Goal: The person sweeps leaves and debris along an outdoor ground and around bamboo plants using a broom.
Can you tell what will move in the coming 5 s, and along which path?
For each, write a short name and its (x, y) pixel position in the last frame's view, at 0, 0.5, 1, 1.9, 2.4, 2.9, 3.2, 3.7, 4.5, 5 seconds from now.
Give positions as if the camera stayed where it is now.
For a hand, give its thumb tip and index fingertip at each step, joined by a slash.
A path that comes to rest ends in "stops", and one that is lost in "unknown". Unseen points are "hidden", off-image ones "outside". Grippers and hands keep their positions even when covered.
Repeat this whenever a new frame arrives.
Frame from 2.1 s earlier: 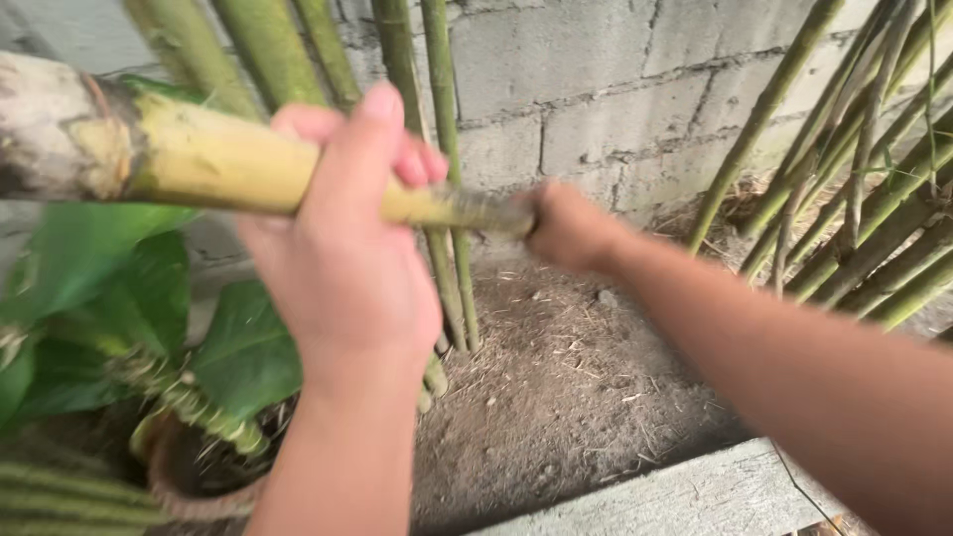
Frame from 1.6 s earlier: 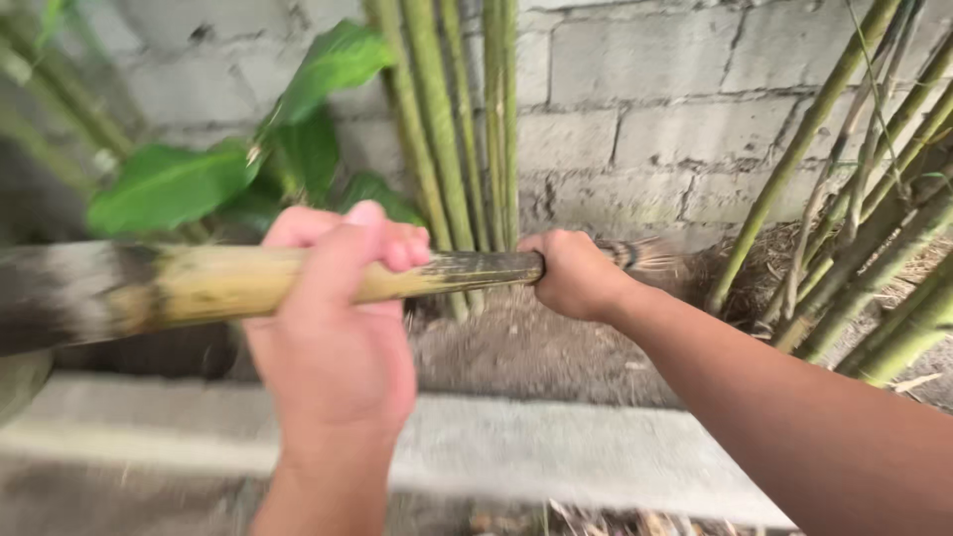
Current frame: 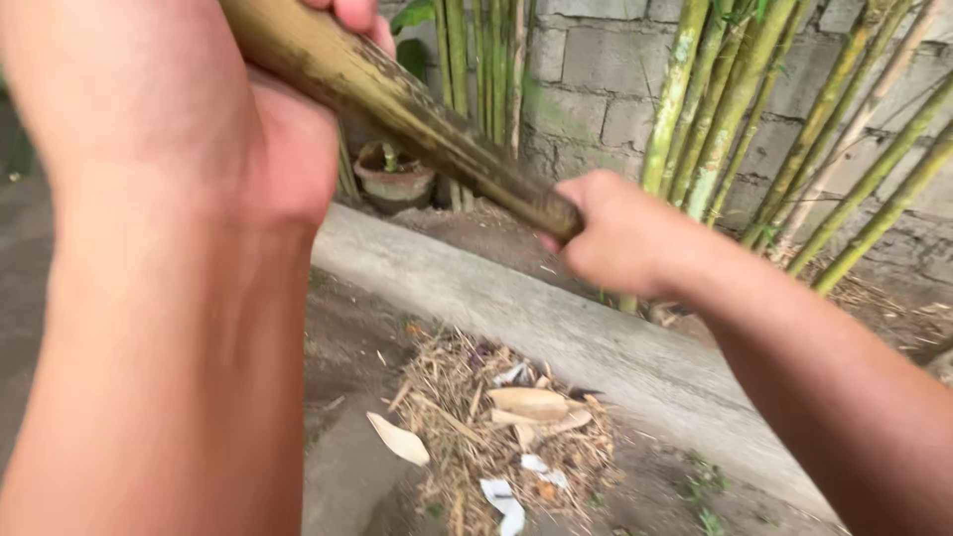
bamboo-handled stick broom: (417, 122) (701, 304) (788, 245) (845, 143) (906, 145) (952, 132) (930, 162) (919, 184) outside outside
right hand: (562, 257)/(556, 257) (718, 331)/(703, 309) (778, 317)/(756, 309) (802, 260)/(779, 244) (838, 252)/(802, 217) (873, 231)/(844, 219) (843, 237)/(819, 226) (835, 290)/(801, 254) (932, 251)/(918, 235) outside

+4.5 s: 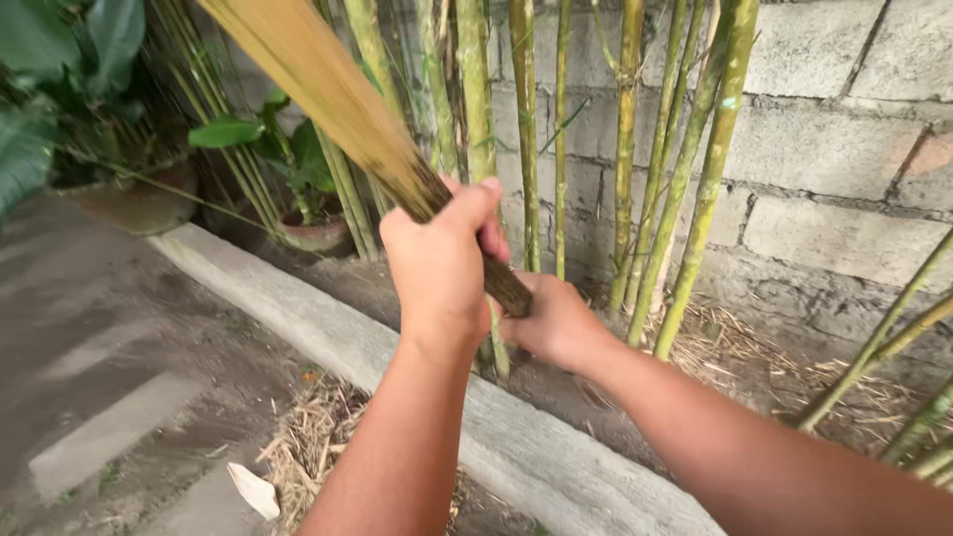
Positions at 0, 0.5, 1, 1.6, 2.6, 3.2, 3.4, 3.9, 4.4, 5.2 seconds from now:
bamboo-handled stick broom: (424, 194) (807, 116) (869, 111) (804, 123) (717, 143) (411, 101) (489, 101) (494, 151) (447, 239) (410, 142)
left hand: (490, 183)/(476, 208) outside outside (918, 9)/(895, 39) (814, 6)/(788, 35) outside outside (524, 120)/(521, 142) (494, 201)/(489, 220) (446, 114)/(439, 129)
right hand: (505, 331)/(502, 314) (740, 240)/(744, 233) (775, 188)/(781, 187) (752, 228)/(759, 231) (726, 257)/(724, 246) (513, 269)/(504, 259) (508, 225)/(502, 215) (527, 228)/(534, 221) (507, 270)/(513, 265) (480, 215)/(493, 208)

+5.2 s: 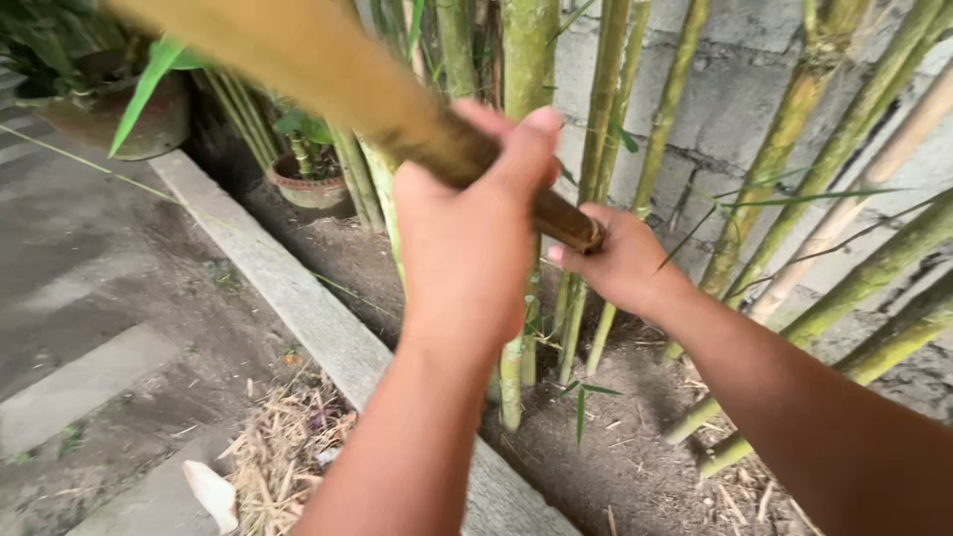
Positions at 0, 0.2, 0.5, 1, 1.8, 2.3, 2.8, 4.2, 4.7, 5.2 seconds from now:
bamboo-handled stick broom: (462, 153) (559, 213) (656, 202) (546, 199) (497, 231) (488, 256) (467, 341) outside outside outside
left hand: (539, 138)/(519, 165) (635, 194)/(619, 221) (715, 189)/(684, 200) (636, 189)/(615, 207) (561, 202)/(546, 219) (567, 220)/(546, 241) (577, 361)/(543, 391) outside outside outside
right hand: (555, 261)/(575, 250) (580, 281)/(581, 238) (611, 281)/(604, 252) (593, 296)/(611, 279) (556, 306)/(566, 285) (566, 310)/(582, 303) (542, 414)/(564, 395) outside outside outside

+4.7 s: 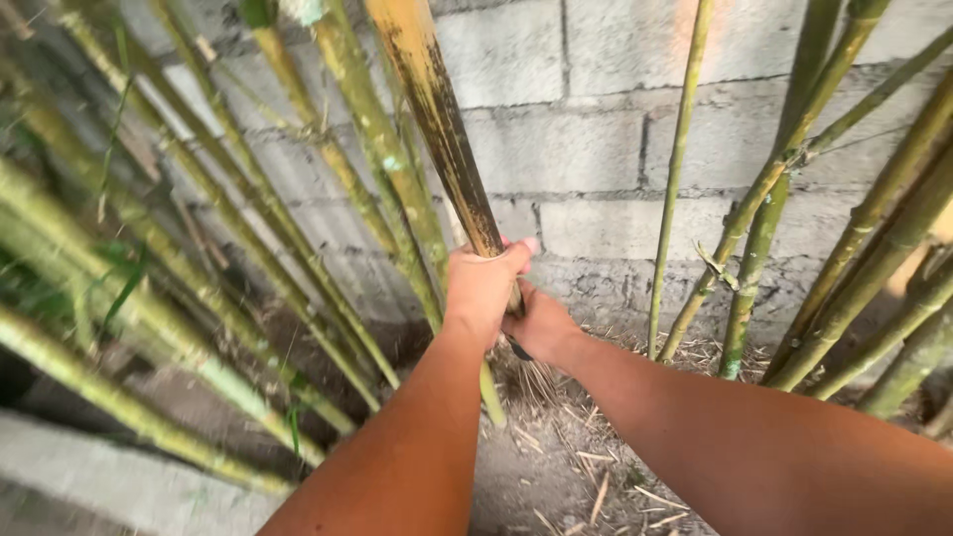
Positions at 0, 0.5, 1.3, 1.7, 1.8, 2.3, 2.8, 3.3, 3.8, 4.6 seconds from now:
bamboo-handled stick broom: (474, 216) (485, 155) (549, 152) (550, 134) (562, 47) (574, 49) (566, 99) (568, 73) (565, 81) (649, 132)
left hand: (530, 243)/(519, 251) (521, 189)/(514, 190) (576, 69)/(568, 82) (586, 45)/(568, 56) (579, 59)/(565, 68) (577, 55)/(573, 58) (570, 104)/(567, 101) (577, 83)/(573, 88) (583, 94)/(580, 100) (647, 125)/(648, 123)
right hand: (501, 324)/(508, 291) (498, 269)/(503, 242) (522, 185)/(532, 179) (527, 155)/(528, 146) (533, 166)/(534, 151) (523, 154)/(527, 148) (518, 187)/(523, 174) (530, 168)/(534, 164) (540, 184)/(543, 180) (586, 180)/(581, 181)

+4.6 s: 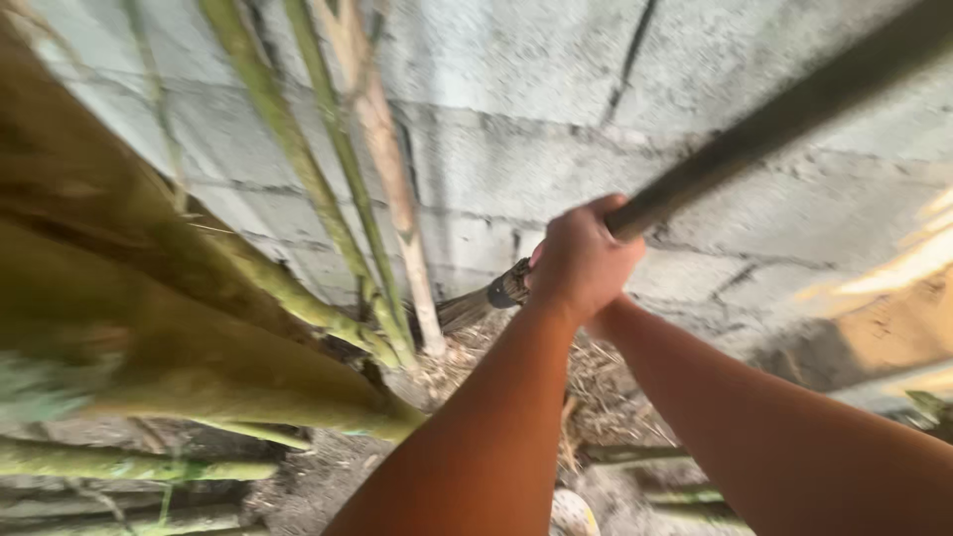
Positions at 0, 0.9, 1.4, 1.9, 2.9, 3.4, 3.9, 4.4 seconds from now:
bamboo-handled stick broom: (637, 216) (709, 136) (667, 198) (715, 198) (518, 265) (524, 227) (544, 282) (540, 308)
left hand: (638, 229)/(639, 216) (706, 179)/(706, 151) (664, 228)/(667, 204) (714, 233)/(710, 201) (543, 310)/(532, 319) (552, 275)/(541, 285) (569, 338)/(560, 354) (572, 374)/(563, 382)
right hand: (550, 251)/(544, 247) (584, 243)/(584, 237) (557, 277)/(557, 266) (593, 277)/(593, 253) (496, 318)/(508, 316) (508, 312)/(518, 307) (514, 384)/(538, 365) (505, 396)/(517, 385)

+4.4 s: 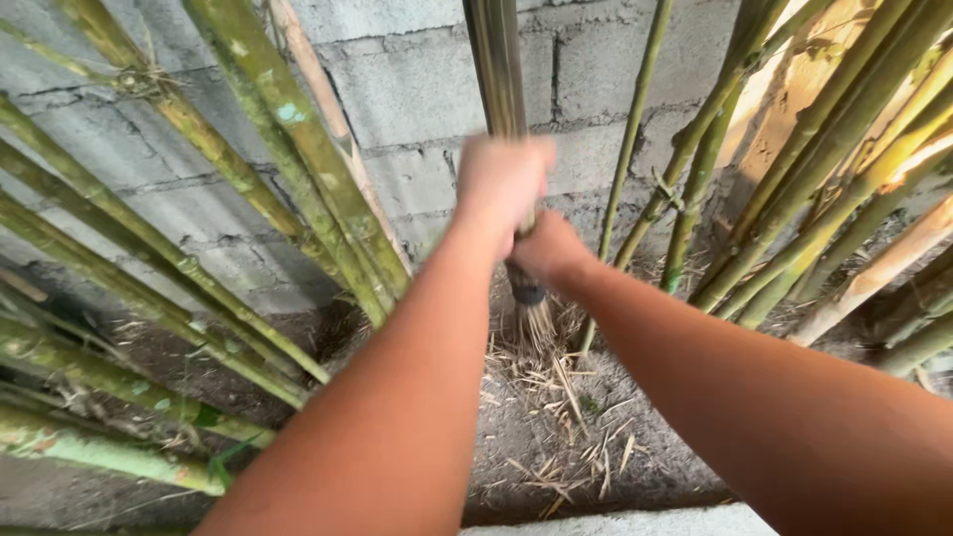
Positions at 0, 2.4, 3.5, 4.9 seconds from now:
bamboo-handled stick broom: (506, 119) (471, 104) (350, 57) (356, 195)
left hand: (549, 144)/(544, 157) outside outside (259, 48)/(250, 66)
right hand: (500, 241)/(508, 236) (487, 167)/(504, 145) (402, 146)/(403, 112) (405, 283)/(408, 257)

